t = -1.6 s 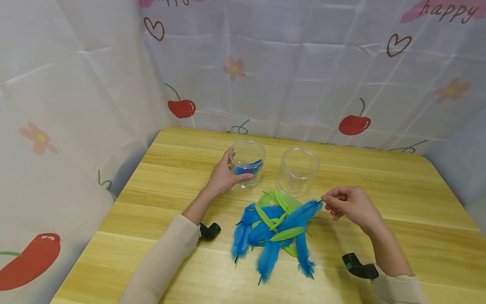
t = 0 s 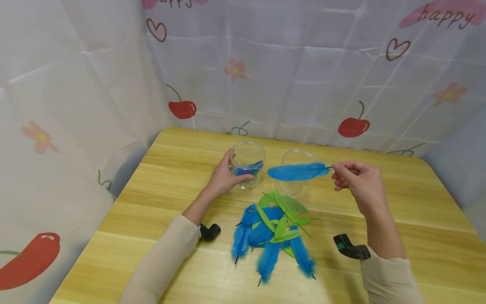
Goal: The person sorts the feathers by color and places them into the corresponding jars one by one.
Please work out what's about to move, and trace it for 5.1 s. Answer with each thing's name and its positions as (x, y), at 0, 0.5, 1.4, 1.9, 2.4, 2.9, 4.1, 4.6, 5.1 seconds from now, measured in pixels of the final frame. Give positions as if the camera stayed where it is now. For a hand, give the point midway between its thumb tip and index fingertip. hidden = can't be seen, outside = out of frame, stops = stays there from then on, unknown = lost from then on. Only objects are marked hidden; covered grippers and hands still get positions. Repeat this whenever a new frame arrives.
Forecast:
blue feather: (298, 172) (287, 160) (276, 153) (265, 153) (257, 155) (263, 157) stops
right hand: (334, 167) (323, 157) (308, 148) (294, 148) (285, 150) (281, 150) (301, 164) (309, 176) (309, 196)

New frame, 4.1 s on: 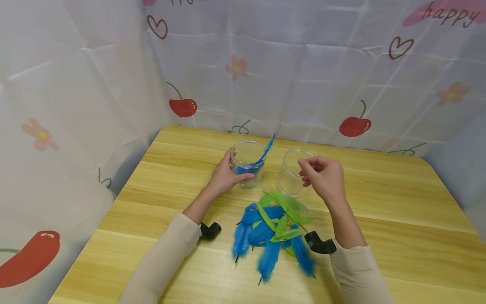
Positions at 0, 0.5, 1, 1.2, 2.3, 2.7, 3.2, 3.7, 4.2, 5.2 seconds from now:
blue feather: (302, 254) (302, 254) (302, 254) (302, 254) (302, 254) (302, 254) (303, 252) (313, 234) (312, 218) (288, 184)
right hand: (302, 163) (311, 175) (310, 195) (309, 203) (303, 239) (301, 244) (302, 243) (313, 228) (314, 212) (295, 179)

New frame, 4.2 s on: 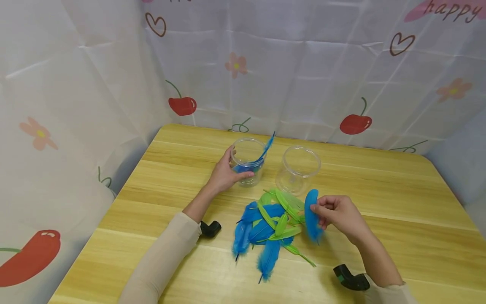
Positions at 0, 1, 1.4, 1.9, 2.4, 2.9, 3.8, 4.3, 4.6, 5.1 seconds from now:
blue feather: (312, 216) (288, 182) (283, 169) (280, 157) (277, 149) (270, 144) (249, 154) stops
right hand: (314, 210) (295, 177) (291, 167) (289, 157) (283, 148) (276, 143) (264, 149) (270, 150) (281, 156) (290, 168)

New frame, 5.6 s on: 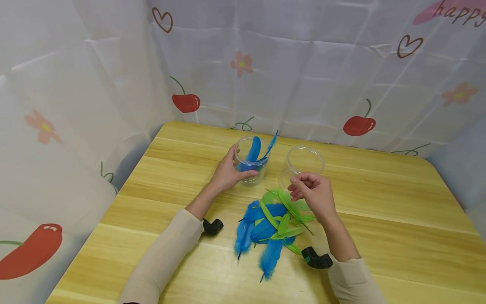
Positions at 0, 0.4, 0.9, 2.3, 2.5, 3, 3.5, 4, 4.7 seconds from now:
blue feather: (264, 211) (264, 211) (264, 211) (263, 214) (263, 214) (264, 213) (268, 202) (268, 201) (279, 179)
right hand: (294, 181) (290, 188) (282, 198) (275, 210) (276, 210) (276, 208) (277, 199) (279, 197) (292, 178)

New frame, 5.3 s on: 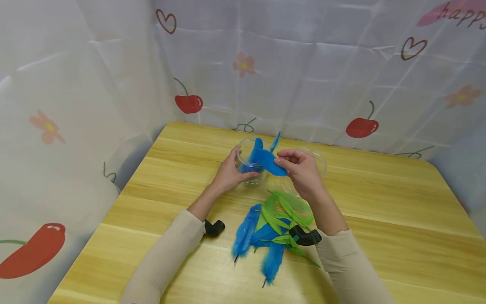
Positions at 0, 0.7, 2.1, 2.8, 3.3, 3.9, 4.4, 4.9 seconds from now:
right hand: (279, 157) (283, 151) (293, 192) (291, 208) (287, 214) (284, 218) (283, 222) (285, 227)

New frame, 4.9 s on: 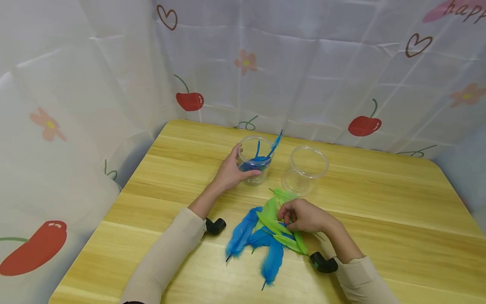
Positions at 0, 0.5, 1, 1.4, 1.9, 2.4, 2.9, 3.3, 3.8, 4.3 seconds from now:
blue feather: (268, 232) (268, 230) (270, 222) (275, 210) (279, 200) (285, 185) (290, 159) (285, 152) (273, 154) (265, 157)
right hand: (286, 226) (287, 224) (290, 214) (295, 206) (301, 200) (308, 188) (314, 168) (303, 157) (292, 154) (283, 155)

